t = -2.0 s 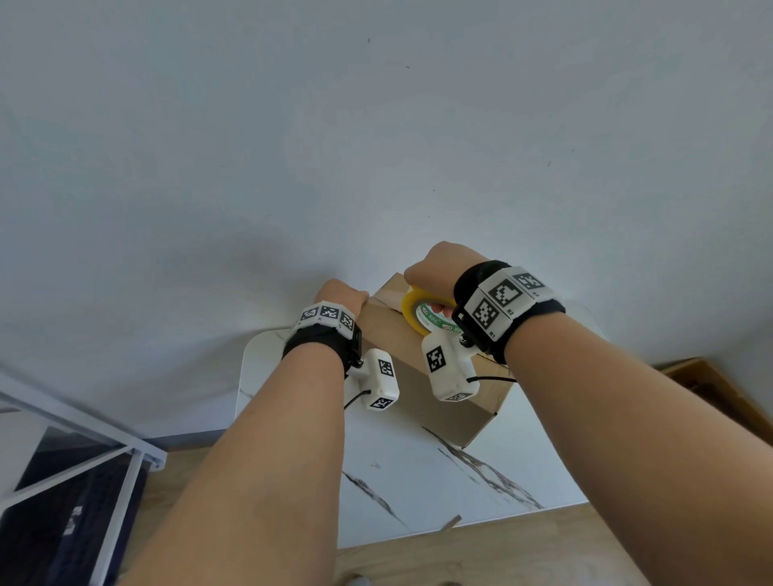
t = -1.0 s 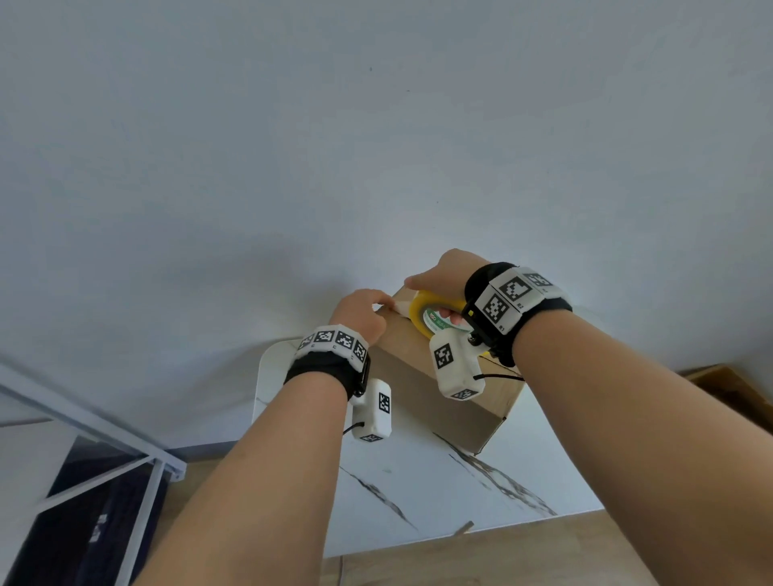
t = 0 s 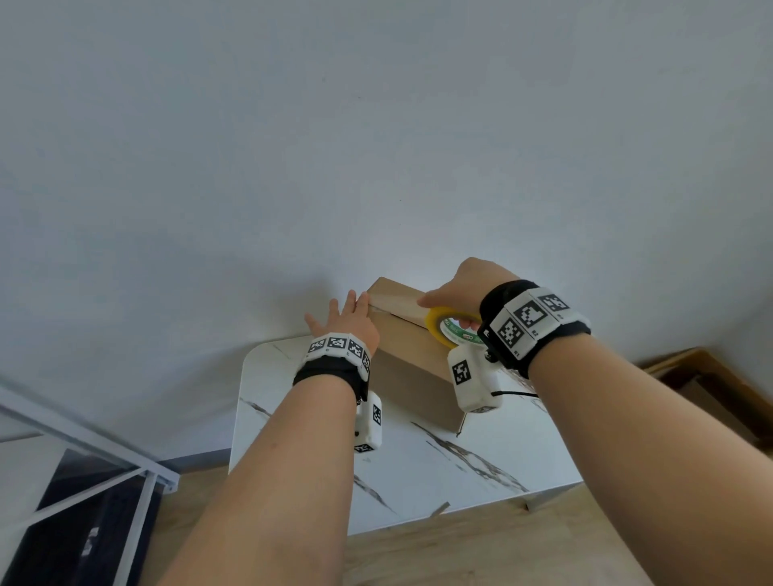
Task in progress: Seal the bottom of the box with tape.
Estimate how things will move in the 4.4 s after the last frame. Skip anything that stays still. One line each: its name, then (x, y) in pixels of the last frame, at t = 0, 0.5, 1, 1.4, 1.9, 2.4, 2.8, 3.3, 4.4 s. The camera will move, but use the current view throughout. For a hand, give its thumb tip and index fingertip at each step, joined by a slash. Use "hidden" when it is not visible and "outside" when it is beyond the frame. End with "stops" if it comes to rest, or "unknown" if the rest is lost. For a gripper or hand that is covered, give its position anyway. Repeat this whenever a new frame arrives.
brown cardboard box: (413, 350) (416, 352) (417, 344) (426, 342) (426, 342) (425, 343) (426, 344) (414, 339) (382, 341)
yellow tape roll: (457, 327) (462, 323) (492, 330) (526, 364) (524, 373) (520, 370) (519, 370) (520, 360) (488, 338)
left hand: (355, 324)/(362, 292) (367, 323)/(376, 291) (368, 323)/(370, 291) (371, 323)/(376, 291) (373, 324)/(376, 292) (422, 324)/(390, 298) (436, 330)/(430, 307) (456, 319)/(441, 296) (415, 298)/(395, 276)
right hand: (420, 301)/(455, 307) (425, 290)/(457, 308) (465, 294)/(491, 311) (495, 337)/(523, 348) (492, 342)/(519, 355) (493, 341)/(516, 356) (492, 340)/(515, 354) (501, 320)/(522, 335) (469, 309)/(475, 311)

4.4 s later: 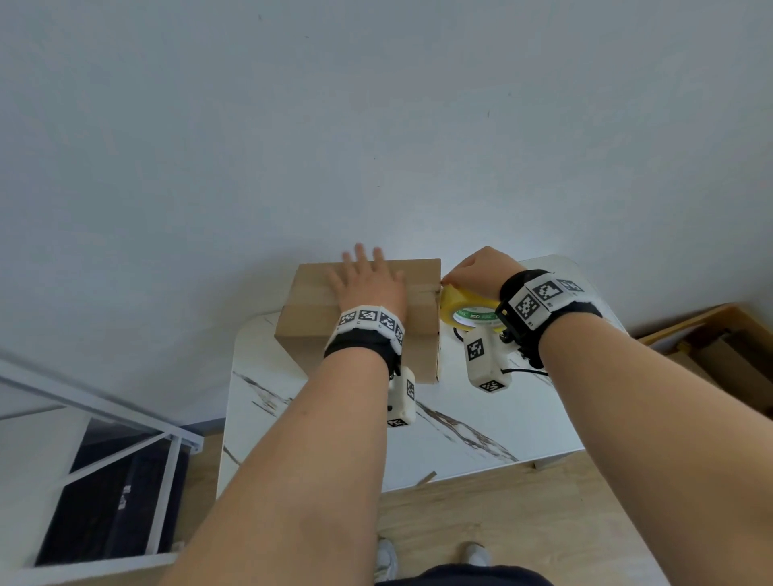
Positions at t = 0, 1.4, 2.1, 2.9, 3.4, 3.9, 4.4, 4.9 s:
brown cardboard box: (359, 314) (350, 322) (344, 328) (346, 329) (347, 336) (345, 336) (340, 333) (335, 325)
yellow tape roll: (471, 308) (454, 298) stops
black-handled scissors: hidden (473, 323) (463, 317) (477, 335) (497, 308) (490, 336) (471, 322) (467, 316)
left hand: (392, 268)/(371, 244) (421, 277)/(392, 252) (408, 276)/(381, 263) (412, 274)/(378, 259) (398, 273)/(376, 253) (398, 276)/(387, 258) (399, 276)/(388, 259) (413, 270)/(422, 261)
right hand: (449, 277)/(459, 279) (500, 286)/(499, 281) (464, 323)/(468, 335) (472, 341)/(481, 357) (477, 317)/(489, 334) (482, 313)/(482, 352) (460, 301)/(458, 335) (455, 302)/(465, 337)

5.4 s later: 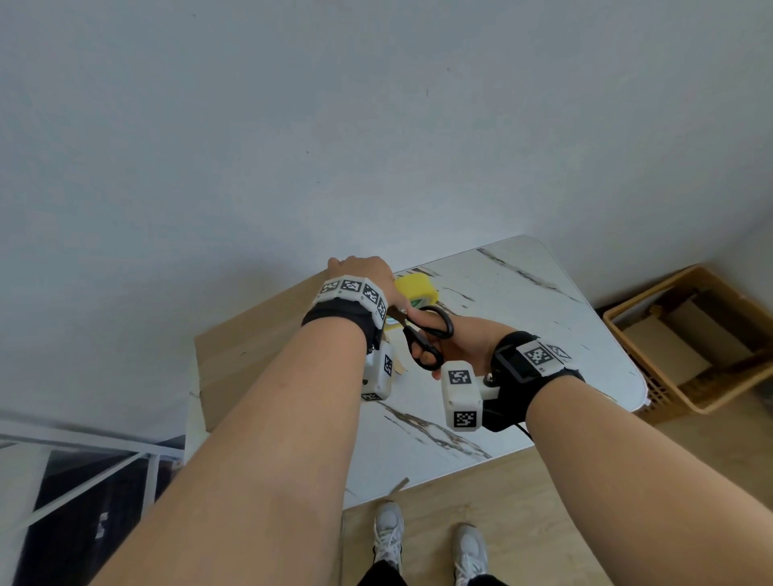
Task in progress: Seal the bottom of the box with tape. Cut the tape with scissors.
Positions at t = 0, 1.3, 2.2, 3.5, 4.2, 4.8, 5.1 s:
yellow tape roll: (414, 292) (412, 298) (413, 306) (438, 304) (444, 283) (456, 273) (459, 274)
black-handled scissors: (418, 330) (422, 335) (472, 367) (485, 370) stops
left hand: (415, 312)/(383, 303) (401, 303)/(383, 296) (406, 307)/(399, 292) (396, 271)/(409, 280) (426, 268)/(420, 253) (431, 260)/(430, 245) (434, 259)/(430, 246)
right hand: (407, 310)/(415, 348) (411, 328)/(426, 351) (483, 368)/(487, 374) (442, 311)/(453, 297) (443, 303)/(454, 284) (452, 294)/(462, 271) (454, 295)/(465, 271)

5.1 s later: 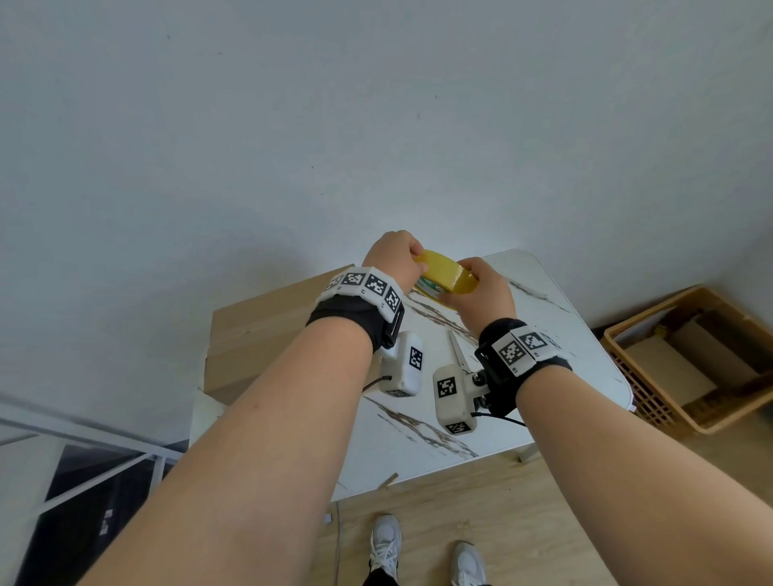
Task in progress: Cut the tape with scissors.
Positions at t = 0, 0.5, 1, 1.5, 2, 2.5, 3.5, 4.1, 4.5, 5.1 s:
left hand: (421, 262)/(419, 251) (424, 255)/(421, 239) (422, 264)/(437, 258) (415, 270)/(424, 245) (433, 269)/(452, 259) (430, 271)/(452, 245) (428, 272)/(450, 245) (427, 276)/(450, 249) stops
right hand: (440, 295)/(451, 274) (441, 289)/(453, 268) (445, 293)/(457, 272) (447, 296)/(458, 271) (452, 274)/(463, 272) (460, 284)/(454, 280) (459, 287)/(452, 284) (461, 296)/(449, 289) (466, 305)/(450, 296) (457, 295)/(451, 291)

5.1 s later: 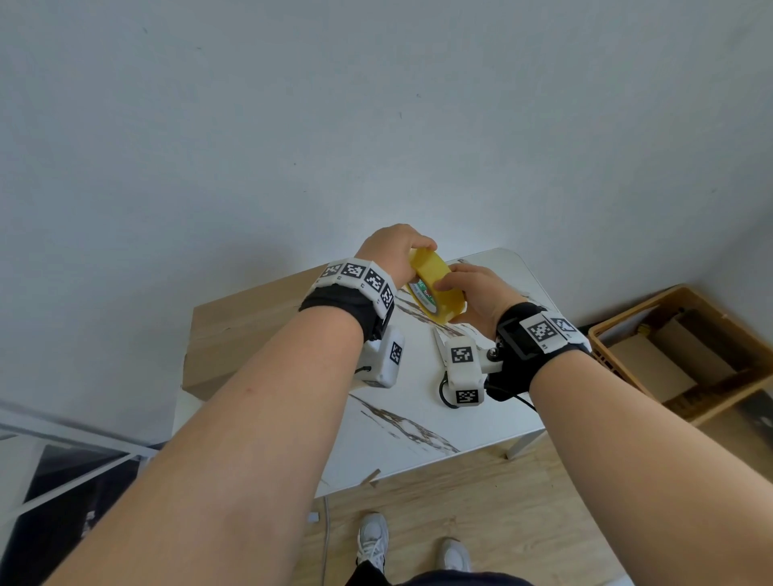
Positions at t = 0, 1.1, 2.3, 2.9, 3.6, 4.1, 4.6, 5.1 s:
yellow tape roll: (434, 284) (441, 284) (444, 274) (439, 273) (440, 269) (442, 268) stops
left hand: (412, 277)/(433, 246) (421, 276)/(440, 247) (429, 256)/(441, 251) (410, 255)/(436, 227) (415, 252)/(437, 227) (418, 249)/(442, 225) stops
right hand: (436, 292)/(430, 287) (449, 285)/(445, 283) (446, 282)/(437, 260) (453, 262)/(450, 268) (455, 264)/(451, 268) (462, 272)/(454, 271) (467, 269)/(472, 272) (460, 265)/(462, 262)

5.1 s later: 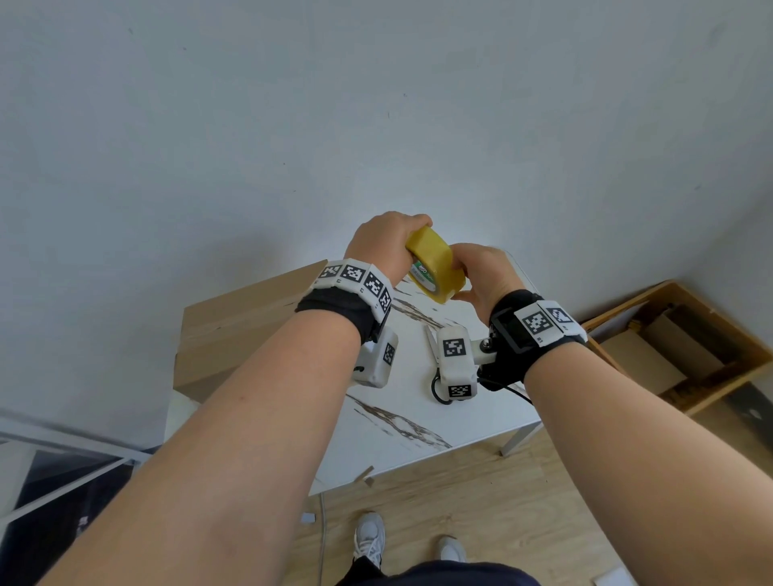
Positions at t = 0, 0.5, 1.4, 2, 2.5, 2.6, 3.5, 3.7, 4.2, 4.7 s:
yellow tape roll: (435, 265) (428, 263) (433, 282) (425, 267) (430, 269) (430, 270) (435, 266) (433, 265) (423, 272) (405, 248)
left hand: (409, 247)/(430, 224) (406, 247)/(422, 222) (398, 266)/(399, 243) (411, 257)/(424, 246) (414, 264)/(426, 252) (417, 265)/(426, 257) (422, 263)/(425, 257) (419, 268)/(427, 270) (402, 258)/(418, 213) (372, 230)/(402, 205)
right hand: (448, 261)/(449, 258) (444, 260)/(435, 260) (436, 288)/(433, 271) (433, 282)/(428, 260) (435, 284)/(432, 262) (436, 284)/(434, 262) (440, 282)/(437, 259) (442, 284)/(437, 258) (446, 269)/(438, 269) (419, 254)/(413, 250)

